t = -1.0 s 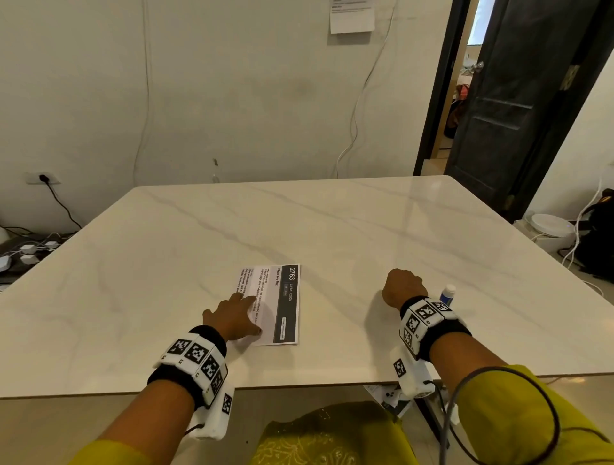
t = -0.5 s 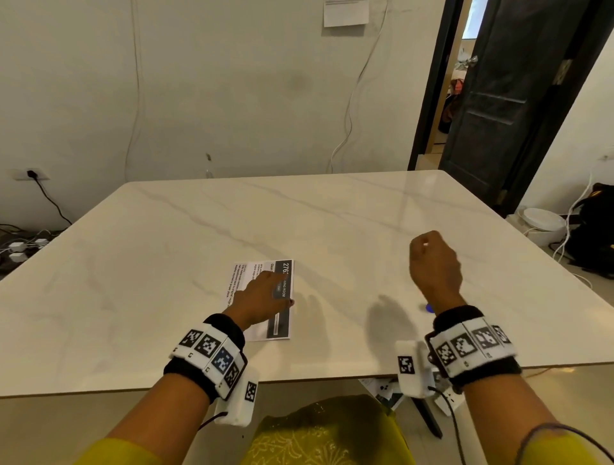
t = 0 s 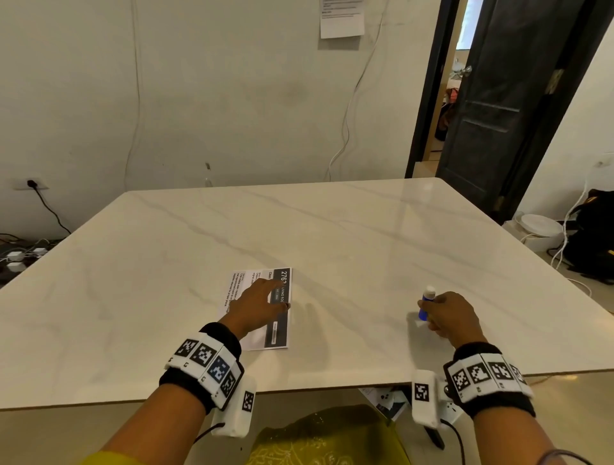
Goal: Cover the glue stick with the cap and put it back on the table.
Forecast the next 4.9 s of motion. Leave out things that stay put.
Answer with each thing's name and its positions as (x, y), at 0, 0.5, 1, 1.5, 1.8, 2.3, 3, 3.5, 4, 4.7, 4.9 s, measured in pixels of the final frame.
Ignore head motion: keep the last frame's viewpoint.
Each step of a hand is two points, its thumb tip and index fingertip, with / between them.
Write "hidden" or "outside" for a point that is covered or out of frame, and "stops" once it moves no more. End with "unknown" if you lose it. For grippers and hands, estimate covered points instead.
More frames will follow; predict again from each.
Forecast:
blue glue stick: (426, 304) (337, 278) (300, 267) (302, 252) (299, 253) (290, 247) (289, 251) (279, 260) (278, 263) (286, 263) (287, 258)
yellow glue stick cap: hidden (350, 293) (314, 288) hidden hidden hidden hidden (320, 254) (314, 254) (307, 251) (307, 252)
left hand: (287, 300)/(282, 279) (300, 264)/(302, 259) (294, 256)/(305, 250) (299, 247)/(299, 236) (309, 245)/(291, 236) (301, 243)/(300, 233) (305, 255)/(287, 258) (297, 264)/(281, 258) (293, 270)/(277, 263) (302, 268)/(288, 266) (300, 262)/(288, 262)
right hand: (418, 301)/(427, 311) (341, 273)/(336, 282) (301, 258)/(290, 272) (298, 273)/(294, 272) (287, 273)/(300, 271) (282, 268)/(302, 254) (281, 274)/(306, 264) (310, 259)/(326, 244) (306, 262)/(306, 247) (301, 251)/(305, 248) (299, 240)/(311, 256)

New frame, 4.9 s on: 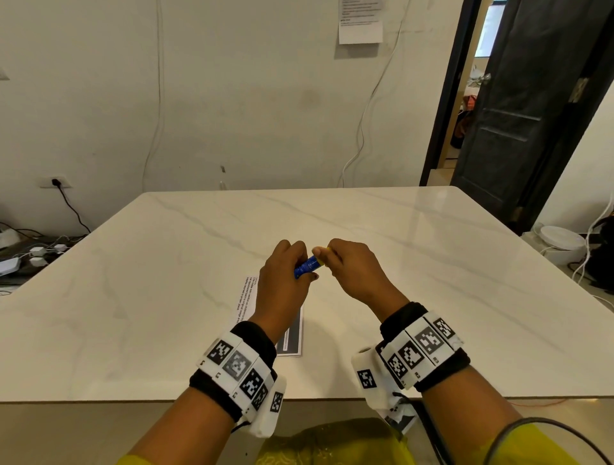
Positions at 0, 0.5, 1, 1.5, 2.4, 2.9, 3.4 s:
blue glue stick: (307, 267) (308, 270) (312, 272) (320, 277) (325, 280) (324, 283) (397, 301)
yellow glue stick cap: (323, 259) (323, 262) (326, 268) (329, 276) (332, 279) (347, 282) hidden
left hand: (316, 269)/(304, 269) (314, 275)/(304, 272) (313, 272)/(306, 271) (311, 275)/(317, 265) (311, 279)/(323, 266) (327, 288)/(312, 263) (295, 305)/(286, 299)
right hand: (316, 247)/(327, 263) (326, 251)/(322, 257) (327, 250)/(324, 275) (328, 255)/(328, 286) (330, 259)/(330, 285) (344, 262)/(344, 283) (415, 306)/(414, 301)

